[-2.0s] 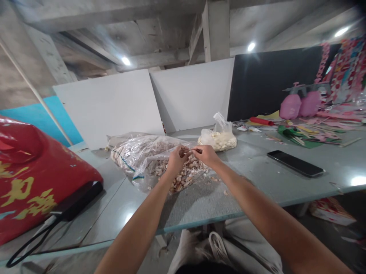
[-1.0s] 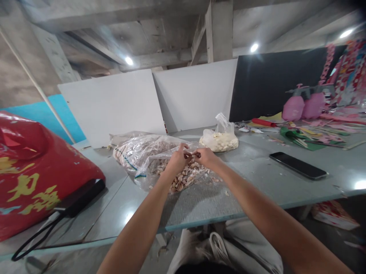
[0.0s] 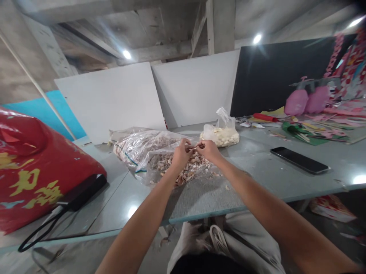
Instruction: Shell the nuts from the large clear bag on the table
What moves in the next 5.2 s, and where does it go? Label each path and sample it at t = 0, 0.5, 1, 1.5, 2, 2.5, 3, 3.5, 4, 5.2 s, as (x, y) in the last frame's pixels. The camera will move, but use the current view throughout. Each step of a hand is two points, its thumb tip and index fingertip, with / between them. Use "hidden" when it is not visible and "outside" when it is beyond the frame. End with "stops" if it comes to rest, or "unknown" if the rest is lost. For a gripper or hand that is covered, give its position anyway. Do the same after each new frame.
left hand: (194, 150)/(191, 143) (192, 146)/(192, 147) (192, 147)/(192, 148) (193, 149)/(193, 149) (192, 147)/(192, 147) (194, 146)/(194, 148) (197, 147)/(194, 149) (195, 145)/(193, 146) (194, 146)/(192, 145) (190, 143)/(188, 143)
right hand: (197, 148)/(195, 149) (195, 146)/(191, 146) (195, 149)/(191, 148) (196, 151)/(192, 150) (198, 148)/(193, 149) (194, 144)/(196, 153) (194, 143)/(195, 152) (199, 139)/(196, 144) (195, 144)/(192, 145) (195, 142)/(192, 143)

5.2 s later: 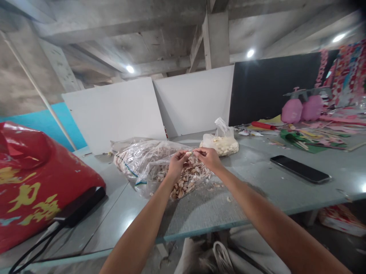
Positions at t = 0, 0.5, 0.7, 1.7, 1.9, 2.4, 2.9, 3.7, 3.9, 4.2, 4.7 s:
small pale nut: (189, 154) (191, 156) (191, 156) (191, 156) (192, 156) (186, 152) (190, 153) (190, 155) (200, 147) hidden hidden
left hand: (190, 154)/(189, 154) (193, 156)/(189, 156) (193, 157)/(191, 155) (194, 157)/(193, 156) (194, 157)/(193, 156) (187, 152)/(186, 150) (190, 153)/(190, 153) (193, 157)/(190, 156) (191, 155)/(189, 154) (191, 154)/(187, 162) (190, 158)/(185, 166)
right hand: (195, 153)/(192, 153) (195, 156)/(193, 155) (196, 156)/(193, 156) (194, 155)/(191, 155) (196, 156)/(193, 155) (196, 154)/(196, 156) (193, 155)/(190, 152) (193, 154)/(191, 155) (200, 146)/(199, 146) (214, 127)/(214, 128) (202, 148)/(199, 147)

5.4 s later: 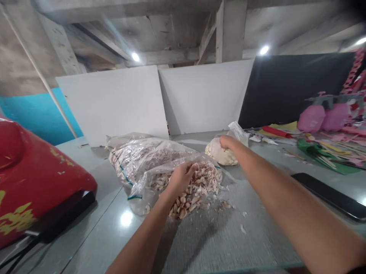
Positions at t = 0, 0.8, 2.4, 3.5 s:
right hand: (222, 147)/(221, 144) (234, 146)/(231, 145) (229, 135)/(230, 137) (219, 150)/(223, 149)

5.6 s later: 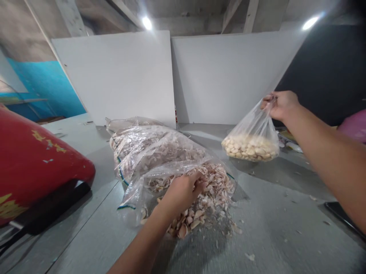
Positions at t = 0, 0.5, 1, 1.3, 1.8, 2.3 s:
left hand: (204, 183)/(204, 183) (200, 180)/(199, 179) (174, 182)/(178, 187) (181, 176)/(182, 177) (196, 176)/(193, 181) (202, 187)/(202, 174)

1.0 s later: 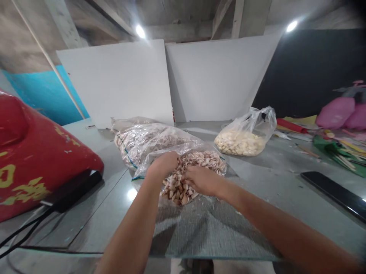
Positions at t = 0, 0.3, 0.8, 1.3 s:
left hand: (175, 164)/(179, 169) (181, 160)/(182, 162) (193, 158)/(192, 164) (198, 164)/(198, 155)
right hand: (188, 183)/(182, 182) (190, 187)/(186, 181) (192, 173)/(192, 171) (200, 156)/(192, 158)

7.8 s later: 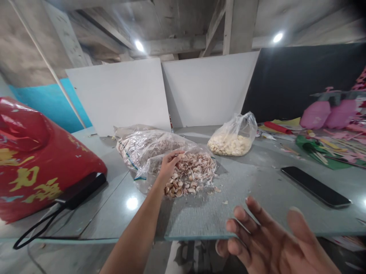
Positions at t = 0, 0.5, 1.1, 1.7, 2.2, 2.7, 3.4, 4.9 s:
small pale nut: (181, 156) (182, 157) (187, 159) (190, 159) (189, 159) (188, 159) (191, 161) (180, 152)
left hand: (182, 156)/(184, 153) (186, 158)/(187, 155) (190, 161)/(189, 156) (191, 163)/(191, 157) (190, 163)/(189, 158) (190, 163)/(190, 159) (194, 165)/(193, 161) (183, 154)/(180, 154)
right hand: (293, 211)/(248, 201) (234, 167)/(229, 179) (198, 156)/(194, 155) (195, 160)/(191, 158) (193, 161)/(189, 158) (193, 161)/(190, 161) (193, 160)/(193, 157) (195, 158)/(193, 157)

